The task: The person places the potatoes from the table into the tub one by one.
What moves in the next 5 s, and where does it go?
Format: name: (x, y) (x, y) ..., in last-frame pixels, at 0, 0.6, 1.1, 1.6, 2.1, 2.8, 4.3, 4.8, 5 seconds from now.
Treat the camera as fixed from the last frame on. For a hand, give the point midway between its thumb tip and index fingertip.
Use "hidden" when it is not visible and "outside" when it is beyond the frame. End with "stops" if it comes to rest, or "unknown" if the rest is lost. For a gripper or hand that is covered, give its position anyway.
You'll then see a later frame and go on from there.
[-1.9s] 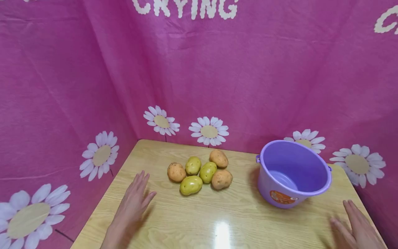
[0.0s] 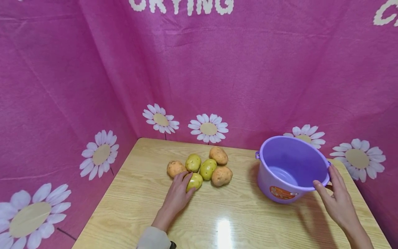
yellow-green potato: (193, 182) (194, 182) (194, 181) (194, 182) (194, 181) (200, 170) (239, 148) (259, 149) (266, 149)
left hand: (196, 177) (196, 179) (197, 179) (197, 178) (197, 177) (203, 166) (240, 146) (259, 147) (266, 147)

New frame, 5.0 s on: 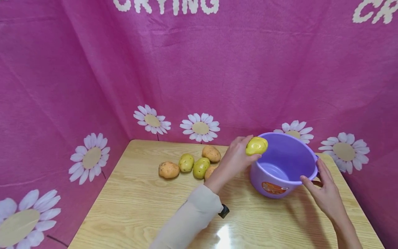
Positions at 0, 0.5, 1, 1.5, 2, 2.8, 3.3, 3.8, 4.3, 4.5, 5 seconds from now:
yellow-green potato: (256, 146) (274, 148) (282, 151) (283, 154) hidden hidden hidden hidden hidden hidden hidden
left hand: (256, 144) (273, 145) (280, 148) (281, 151) (279, 151) (256, 143) (237, 142) (215, 144) (194, 145) (187, 147) (174, 148)

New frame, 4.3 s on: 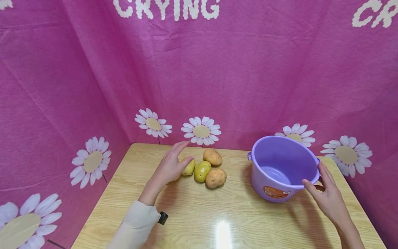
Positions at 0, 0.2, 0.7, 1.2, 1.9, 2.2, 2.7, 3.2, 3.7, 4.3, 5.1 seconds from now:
left hand: (195, 148) (187, 150) (175, 151) (173, 154) (172, 163) (172, 167) stops

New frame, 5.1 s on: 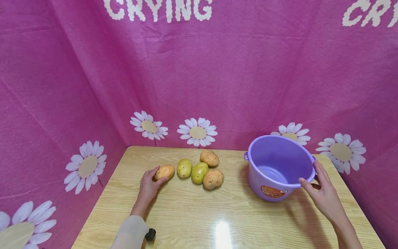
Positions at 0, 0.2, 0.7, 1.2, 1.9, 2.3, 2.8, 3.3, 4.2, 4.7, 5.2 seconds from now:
orange-brown potato: (164, 173) (164, 173) (164, 172) (164, 166) (165, 160) (164, 156) (159, 147) (156, 142) (179, 142) (202, 142) (223, 143)
left hand: (167, 170) (167, 170) (166, 168) (167, 163) (168, 158) (167, 154) (163, 145) (160, 141) (181, 140) (203, 139) (225, 141)

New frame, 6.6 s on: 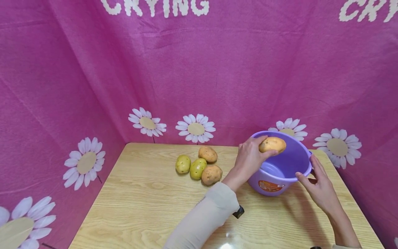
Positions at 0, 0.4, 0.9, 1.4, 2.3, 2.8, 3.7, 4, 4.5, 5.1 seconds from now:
orange-brown potato: (272, 145) (277, 171) stops
left hand: (272, 142) (265, 145) (252, 143) (220, 140) (186, 141) (184, 151) (186, 161) stops

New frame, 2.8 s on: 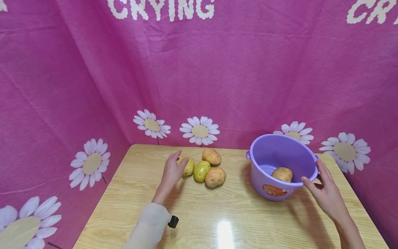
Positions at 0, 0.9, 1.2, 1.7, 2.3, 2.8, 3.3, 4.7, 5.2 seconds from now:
yellow-green potato: (187, 167) (187, 165) (187, 165) (187, 165) (186, 166) (184, 163) (183, 159) (179, 141) (179, 142)
left hand: (188, 153) (189, 163) (190, 163) (190, 163) (189, 163) (187, 160) (187, 156) (183, 139) (183, 139)

